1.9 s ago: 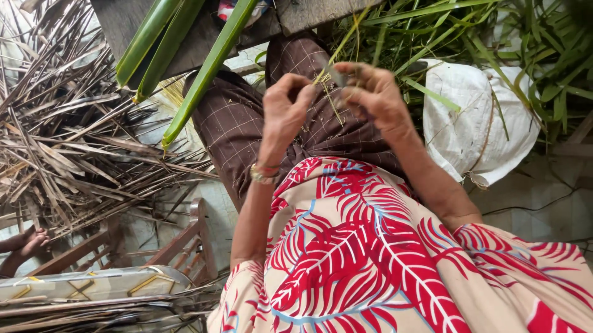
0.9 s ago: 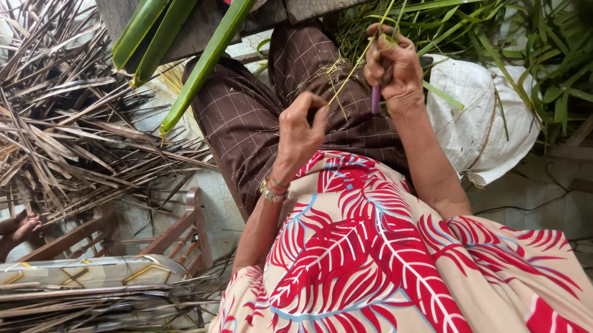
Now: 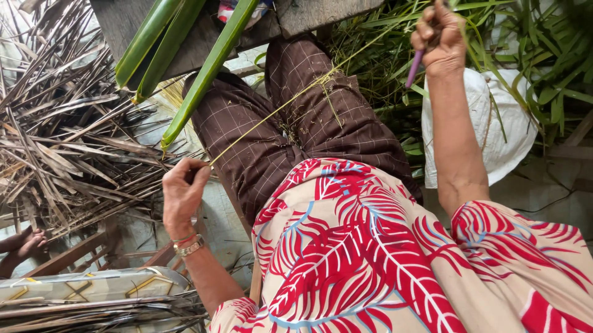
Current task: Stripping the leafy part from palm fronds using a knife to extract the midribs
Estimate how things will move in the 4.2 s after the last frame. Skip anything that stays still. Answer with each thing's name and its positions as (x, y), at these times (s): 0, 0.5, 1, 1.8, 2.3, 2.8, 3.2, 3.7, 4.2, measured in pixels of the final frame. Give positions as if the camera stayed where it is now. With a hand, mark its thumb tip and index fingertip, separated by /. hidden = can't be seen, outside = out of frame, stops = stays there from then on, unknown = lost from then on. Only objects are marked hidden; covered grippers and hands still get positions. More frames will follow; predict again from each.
purple-handled knife: (428, 39) (353, 67) (348, 78) (353, 81) (334, 95) (350, 88) (334, 105) (347, 102) (393, 69)
thin yellow-green palm midrib: (320, 81) (314, 49) (350, 50) (353, 53) (356, 50) (354, 59) (351, 58) (359, 64) (357, 73)
left hand: (211, 171)/(209, 165) (277, 112)/(277, 110) (310, 110)/(313, 112) (312, 113)/(315, 112) (325, 100)/(326, 98) (314, 117)/(317, 118) (319, 108)/(326, 113) (315, 117)/(323, 123) (285, 152)/(292, 153)
right hand: outside/(442, 4) (354, 71)/(351, 51) (343, 71)/(341, 62) (347, 74)/(343, 65) (336, 102)/(334, 88) (345, 89)/(342, 76) (330, 107)/(329, 91) (346, 102)/(340, 89) (386, 51)/(377, 42)

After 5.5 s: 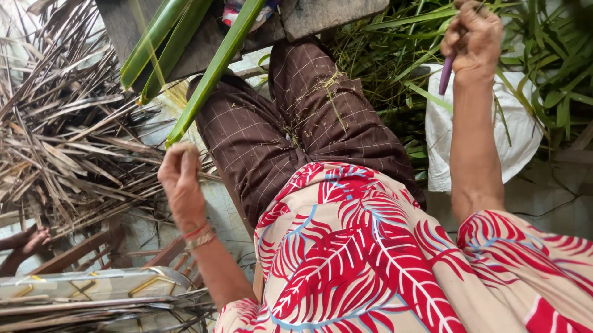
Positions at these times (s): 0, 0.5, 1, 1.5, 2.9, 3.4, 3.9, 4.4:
purple-handled knife: (457, 46) (332, 114) (336, 93) (401, 60) (349, 112) (361, 86) (423, 52) (448, 96)
thin yellow-green palm midrib: (151, 54) (237, 106) (226, 171) (214, 194) (262, 201) (239, 216) (210, 177) (131, 178)
left hand: (197, 150)/(197, 149) (301, 88)/(294, 86) (316, 100)/(310, 100) (305, 111)/(297, 109) (332, 107)/(330, 103) (325, 123)/(320, 122) (279, 135)/(269, 135) (224, 134)/(221, 137)
right hand: outside/(459, 5) (321, 98)/(316, 87) (334, 84)/(327, 76) (405, 35)/(399, 34) (349, 100)/(333, 85) (365, 73)/(351, 69) (426, 29)/(424, 31) (436, 83)/(441, 80)

